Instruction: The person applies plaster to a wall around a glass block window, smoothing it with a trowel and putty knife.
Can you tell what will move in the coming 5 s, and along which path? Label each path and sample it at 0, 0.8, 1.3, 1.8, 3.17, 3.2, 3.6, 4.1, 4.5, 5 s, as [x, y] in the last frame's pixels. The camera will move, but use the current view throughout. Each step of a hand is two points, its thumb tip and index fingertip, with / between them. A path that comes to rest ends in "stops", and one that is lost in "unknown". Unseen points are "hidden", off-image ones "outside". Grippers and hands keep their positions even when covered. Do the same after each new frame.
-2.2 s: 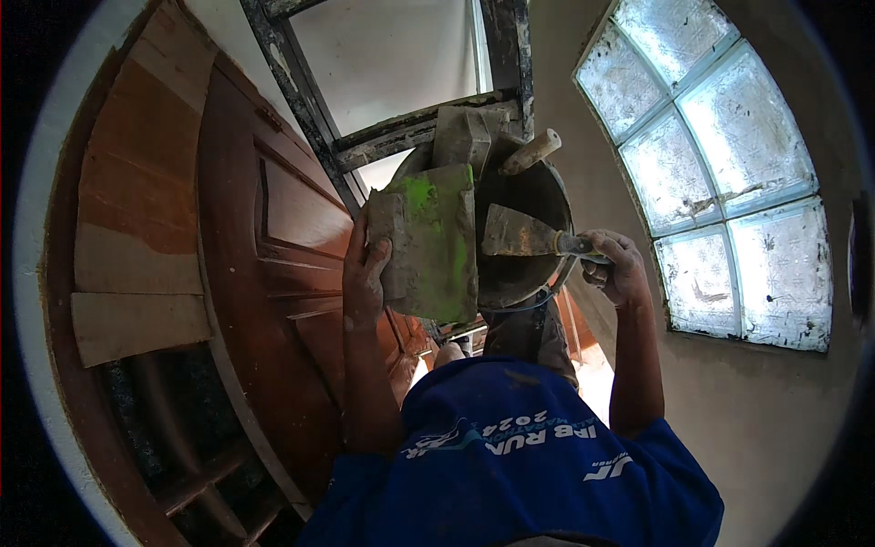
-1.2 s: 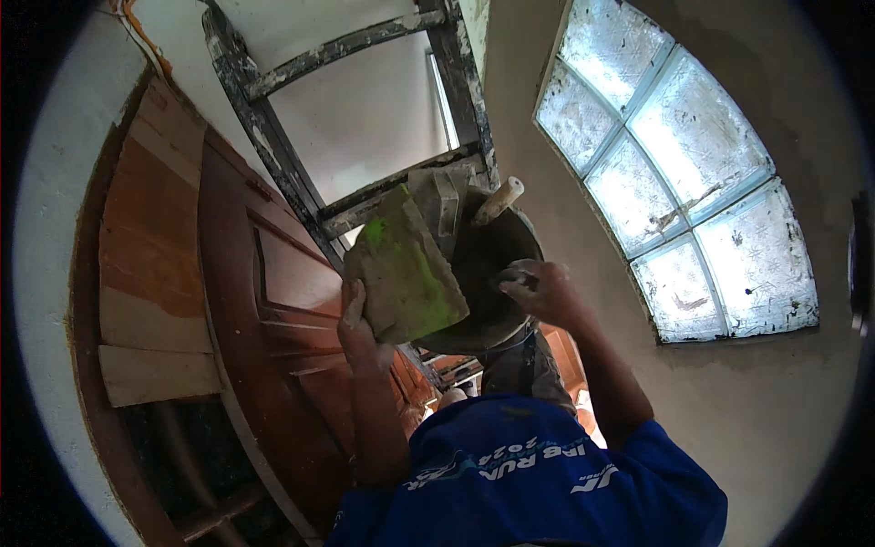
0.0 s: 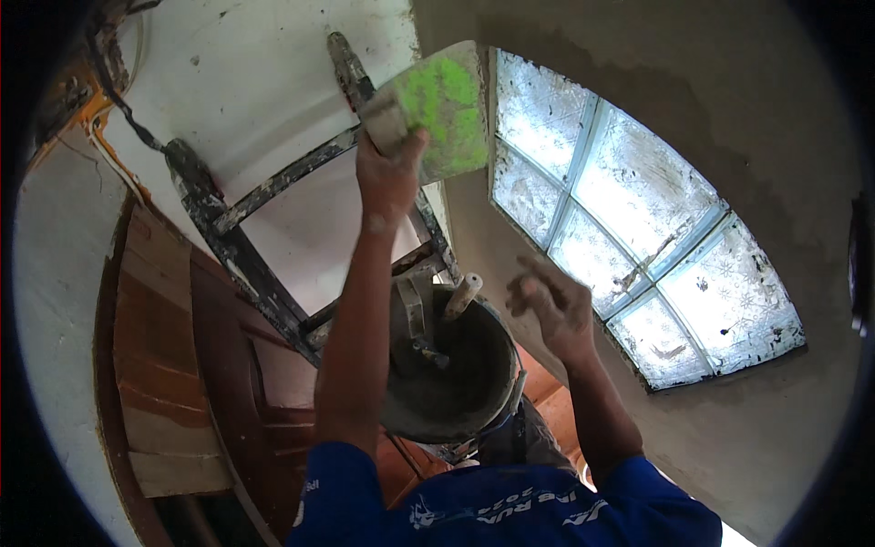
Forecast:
green plastering float: [429, 115] [443, 73] [444, 70] [432, 67] [450, 74] [451, 75] [448, 63] [434, 71] [448, 71] [435, 78]
left hand: [425, 127]/[400, 113] [419, 39]/[417, 50] [424, 35]/[416, 45] [407, 37]/[394, 50] [430, 57]/[414, 35] [431, 58]/[415, 35] [435, 58]/[417, 31] [405, 61]/[396, 42] [423, 59]/[412, 42] [406, 65]/[396, 48]
right hand: [526, 284]/[522, 258] [535, 384]/[534, 380] [535, 386]/[533, 386] [529, 327]/[528, 321] [464, 125]/[455, 129] [465, 125]/[455, 130] [449, 73]/[450, 77] [409, 89]/[420, 74] [432, 90]/[448, 77] [406, 101]/[424, 83]

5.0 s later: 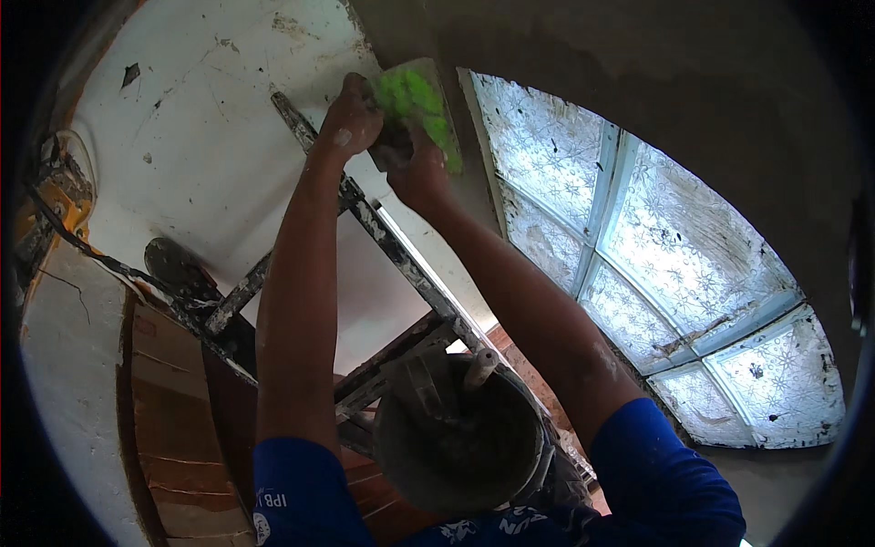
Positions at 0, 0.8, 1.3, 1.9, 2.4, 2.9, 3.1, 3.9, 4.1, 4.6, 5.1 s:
green plastering float: [413, 112] [447, 164] [424, 158] [458, 195] [458, 189] [433, 190] [451, 179] [454, 171] [457, 166] [440, 170] [463, 180]
left hand: [376, 105]/[361, 86] [418, 161]/[405, 135] [391, 158]/[378, 138] [430, 186]/[420, 173] [432, 178]/[425, 162] [405, 167]/[393, 159] [421, 168]/[414, 164] [429, 159]/[418, 148] [437, 149]/[422, 133] [416, 154]/[406, 147] [452, 169]/[438, 161]
right hand: [384, 149]/[402, 122] [428, 200]/[440, 175] [410, 188]/[410, 169] [449, 227]/[450, 210] [448, 216]/[450, 194] [423, 230]/[423, 208] [438, 213]/[441, 186] [431, 201]/[439, 173] [434, 194]/[443, 166] [421, 209]/[423, 175] [446, 219]/[452, 186]

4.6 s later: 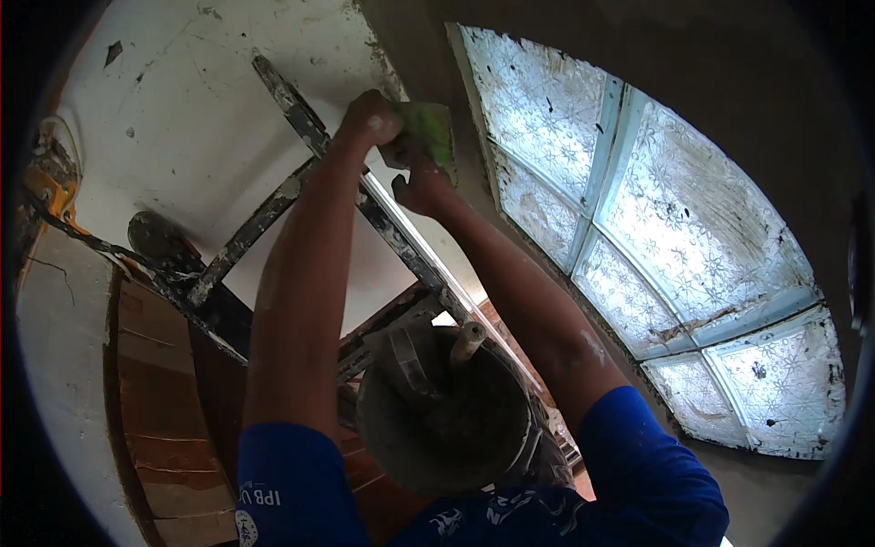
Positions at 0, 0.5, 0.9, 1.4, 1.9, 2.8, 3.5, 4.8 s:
green plastering float: [418, 137] [443, 147] [424, 164] [449, 166] [403, 120] [321, 437] [330, 436] [321, 478]
metal putty knife with dark handle: hidden hidden hidden hidden [434, 401] [434, 401] [457, 391] [461, 421]
left hand: [394, 121]/[383, 113] [430, 136]/[417, 127] [396, 143]/[384, 134] [420, 146]/[408, 137] [368, 116]/[350, 100] [286, 460]/[278, 449] [293, 456]/[287, 445] [281, 468]/[283, 431]
right hand: [397, 177]/[401, 141] [425, 188]/[431, 154] [399, 201]/[399, 163] [424, 199]/[425, 166] [441, 226]/[431, 194] [465, 355]/[458, 347] [468, 384]/[472, 369] [508, 381]/[495, 375]

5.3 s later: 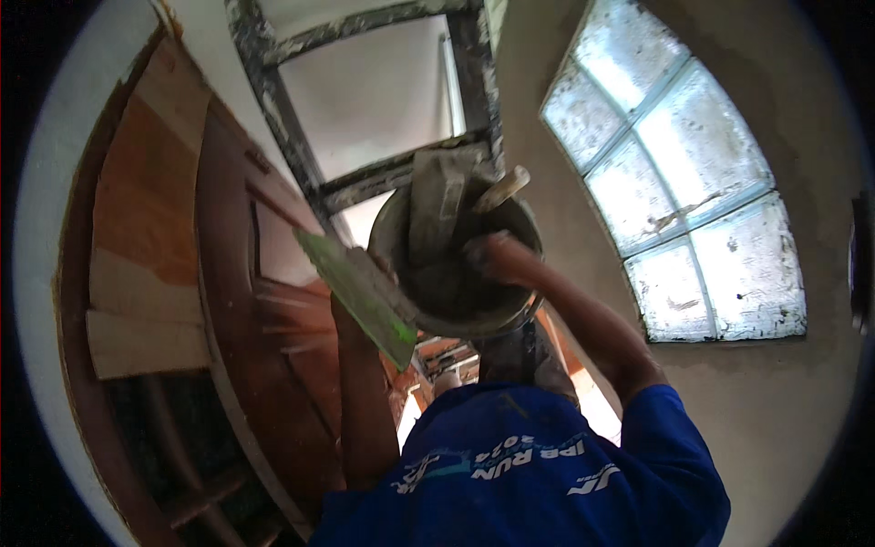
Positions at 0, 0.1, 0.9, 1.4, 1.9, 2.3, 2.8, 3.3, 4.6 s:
green plastering float: [358, 294] [359, 303] [351, 299] [384, 269] [371, 228] [401, 214] [351, 217] [348, 260] [365, 192]
metal putty knife with dark handle: [473, 252] [474, 251] [479, 241] [523, 227] [570, 204] [574, 210] [523, 253] hidden [523, 258]
left hand: [339, 279]/[359, 256] [336, 283]/[361, 259] [338, 266]/[362, 240] [325, 228]/[346, 203] [349, 243]/[313, 212] [359, 275]/[318, 253] [240, 224]/[241, 197] [244, 286]/[254, 195] [293, 258]/[282, 191]
right hand: [482, 267]/[472, 250] [475, 269]/[466, 259] [516, 231]/[499, 225] [598, 239]/[575, 206] [635, 263]/[629, 215] [584, 300]/[620, 251] [557, 275]/[554, 244] [482, 289]/[472, 272] [543, 322]/[567, 294]

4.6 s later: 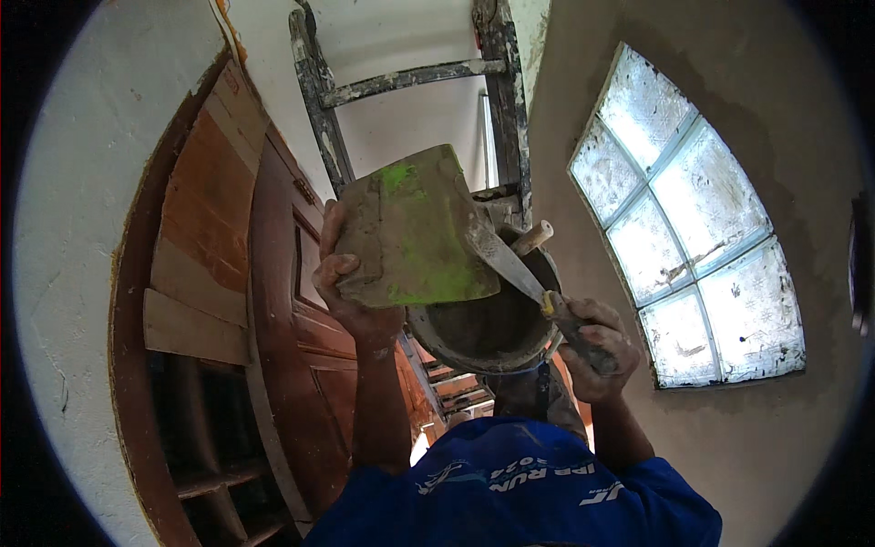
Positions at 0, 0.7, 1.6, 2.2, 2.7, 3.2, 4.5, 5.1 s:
green plastering float: [414, 230] [459, 189] [557, 105] [542, 129] [539, 129] [516, 119] [530, 129] [540, 129]
metal putty knife with dark handle: [541, 297] hidden [500, 345] stops
left hand: [347, 277]/[344, 220] [430, 202]/[387, 172] [528, 81]/[545, 57] [533, 110]/[537, 91] [529, 110]/[533, 85] [512, 92]/[507, 80] [516, 109]/[507, 91] [525, 115]/[515, 96]
right hand: [556, 354]/[578, 330] [502, 329]/[502, 308] [592, 301]/[595, 286] [580, 312]/[585, 300] [578, 316]/[583, 304] [559, 234]/[558, 225] [515, 144]/[532, 137] [522, 136]/[536, 132]

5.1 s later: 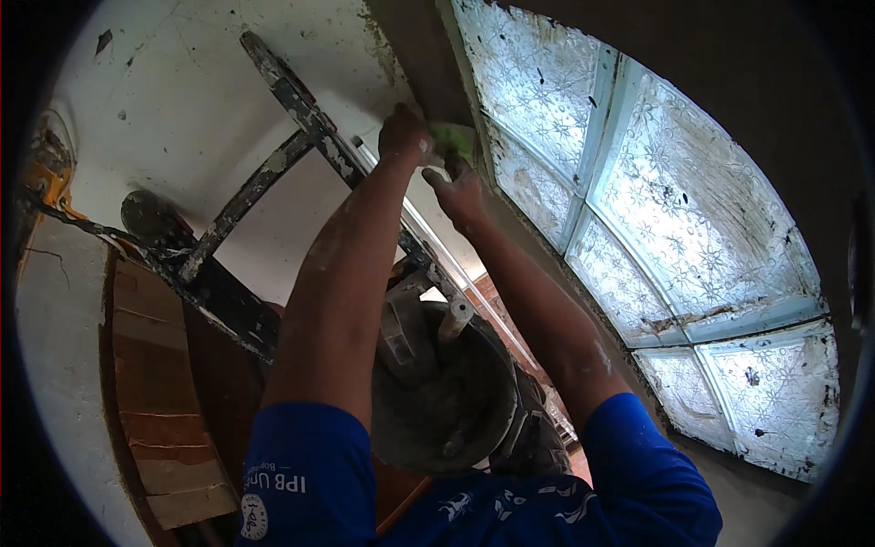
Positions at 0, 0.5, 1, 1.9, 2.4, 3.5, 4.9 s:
green plastering float: [450, 145] [442, 144] [434, 115] [431, 110] [464, 129] [411, 47] [419, 32]
left hand: [425, 137]/[405, 119] [411, 125]/[393, 107] [406, 105]/[391, 94] [403, 97]/[383, 83] [432, 112]/[420, 88] [383, 44]/[370, 40] [387, 26]/[377, 23]
right hand: [425, 171]/[448, 150] [408, 185]/[438, 150] [409, 156]/[437, 126] [389, 150]/[409, 118] [411, 161]/[437, 122] [365, 96]/[380, 65] [355, 77]/[400, 39]

